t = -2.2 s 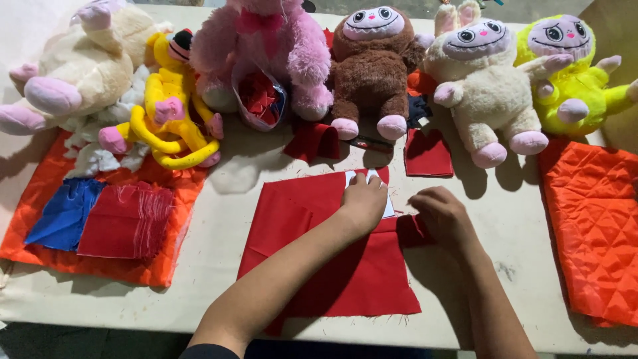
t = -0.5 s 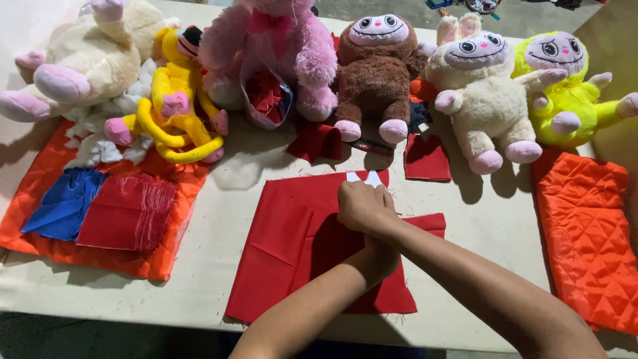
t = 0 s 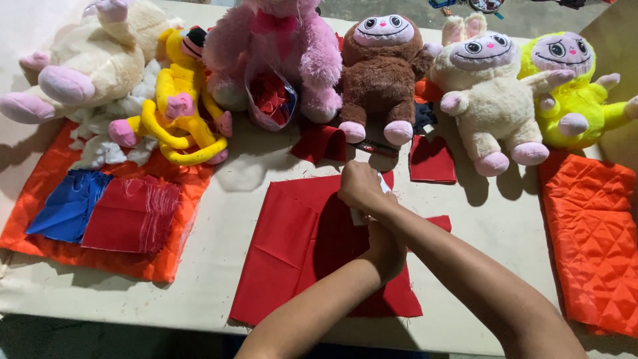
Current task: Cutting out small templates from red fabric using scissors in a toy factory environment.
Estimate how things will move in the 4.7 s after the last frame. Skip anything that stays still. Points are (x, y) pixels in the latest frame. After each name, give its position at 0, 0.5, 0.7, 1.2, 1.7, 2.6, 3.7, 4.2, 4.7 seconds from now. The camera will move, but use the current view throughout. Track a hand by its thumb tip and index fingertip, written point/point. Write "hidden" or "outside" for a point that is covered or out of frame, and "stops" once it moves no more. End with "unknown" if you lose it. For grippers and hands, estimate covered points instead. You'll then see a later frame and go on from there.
small yellow tailor's chalk: hidden hidden hidden hidden hidden (377, 147) hidden hidden (272, 177)
left hand: (385, 239)/(385, 231) (388, 240)/(386, 232) (387, 238)/(385, 225) (383, 234)/(383, 216) (388, 245)/(384, 233) (383, 231)/(381, 211) (366, 167)/(368, 161) (288, 153)/(291, 148) (356, 186)/(351, 168)
right hand: (345, 192)/(346, 191) (349, 173)/(349, 174) (349, 171)/(347, 167) (358, 158)/(353, 161) (349, 178)/(349, 174) (379, 138)/(380, 131) (363, 169)/(364, 161) (382, 158)/(382, 150) (394, 163)/(393, 162)

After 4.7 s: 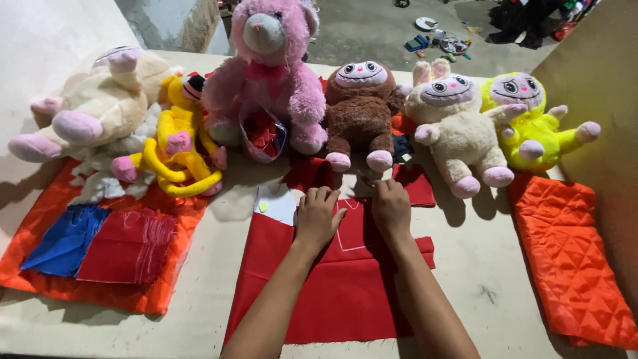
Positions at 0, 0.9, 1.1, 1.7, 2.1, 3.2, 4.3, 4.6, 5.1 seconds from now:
black thread snips: (370, 182) (376, 187) (372, 193) (383, 180) (376, 193) (369, 194) stops
left hand: (344, 211)/(338, 194) (339, 210)/(353, 214) (331, 204)/(352, 206) (338, 197)/(351, 180) (345, 193)/(348, 175) (359, 201)/(365, 182) (356, 200)/(361, 175) stops
right hand: (378, 188)/(377, 187) (367, 204)/(374, 189) (364, 211)/(368, 190) (378, 187)/(373, 184) (376, 188)/(366, 199) (372, 186)/(368, 206) stops

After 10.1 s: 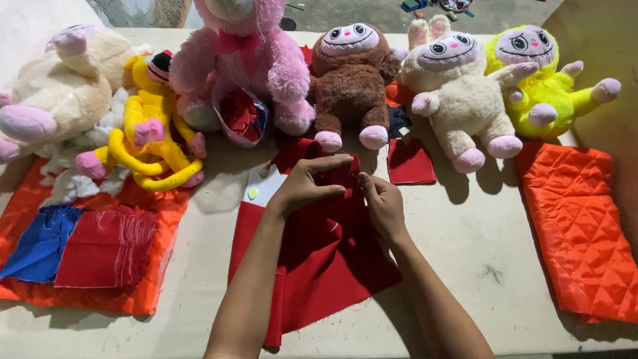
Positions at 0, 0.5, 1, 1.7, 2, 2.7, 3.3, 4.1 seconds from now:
left hand: (346, 194)/(351, 159) (349, 194)/(353, 158) (344, 175)/(344, 164) (351, 183)/(351, 180) (349, 181)/(348, 179) (350, 182)/(348, 180) (350, 184)/(350, 181) (347, 182)/(344, 191)

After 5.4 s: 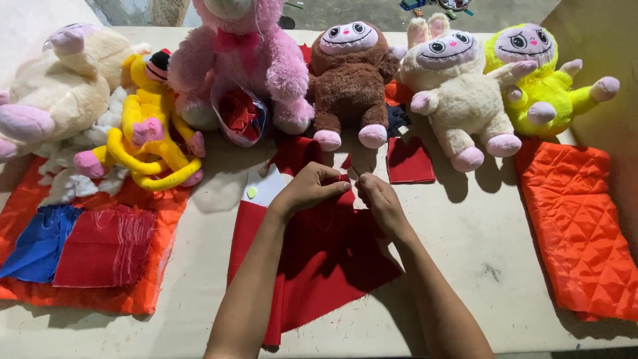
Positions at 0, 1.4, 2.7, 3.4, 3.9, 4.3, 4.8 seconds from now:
black thread snips: (357, 176) (386, 169) (378, 190) (366, 194) (367, 193) (359, 190) (354, 183)
left hand: (348, 188)/(338, 199) (311, 140)/(306, 147) (301, 182)/(321, 173) (308, 171)/(322, 158) (307, 177)/(328, 173) (327, 180)/(329, 167) (328, 178)/(336, 167)
right hand: (364, 174)/(363, 193) (377, 171)/(380, 177) (367, 199)/(364, 189) (364, 204)/(355, 193) (360, 200)/(354, 196) (355, 196)/(348, 195) (360, 181)/(345, 190)

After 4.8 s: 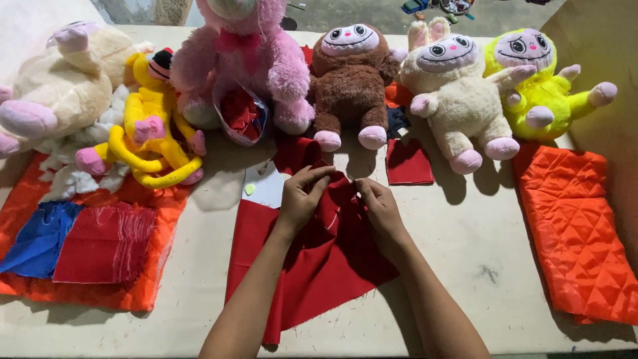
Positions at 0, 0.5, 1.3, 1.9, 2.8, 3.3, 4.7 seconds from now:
black thread snips: (354, 183) (355, 188) (354, 187) (353, 186) (358, 198) (383, 204) (392, 206)
left hand: (328, 178)/(336, 167) (331, 185)/(331, 165) (332, 185)/(331, 165) (337, 190)/(338, 170) (332, 187)/(330, 161) (319, 179)/(314, 156) (332, 199)/(328, 177)
right hand: (361, 182)/(346, 191) (361, 181)/(352, 195) (361, 180)/(351, 195) (358, 181)/(350, 196) (346, 201)/(343, 197) (378, 218)/(373, 212) (380, 225)/(377, 219)

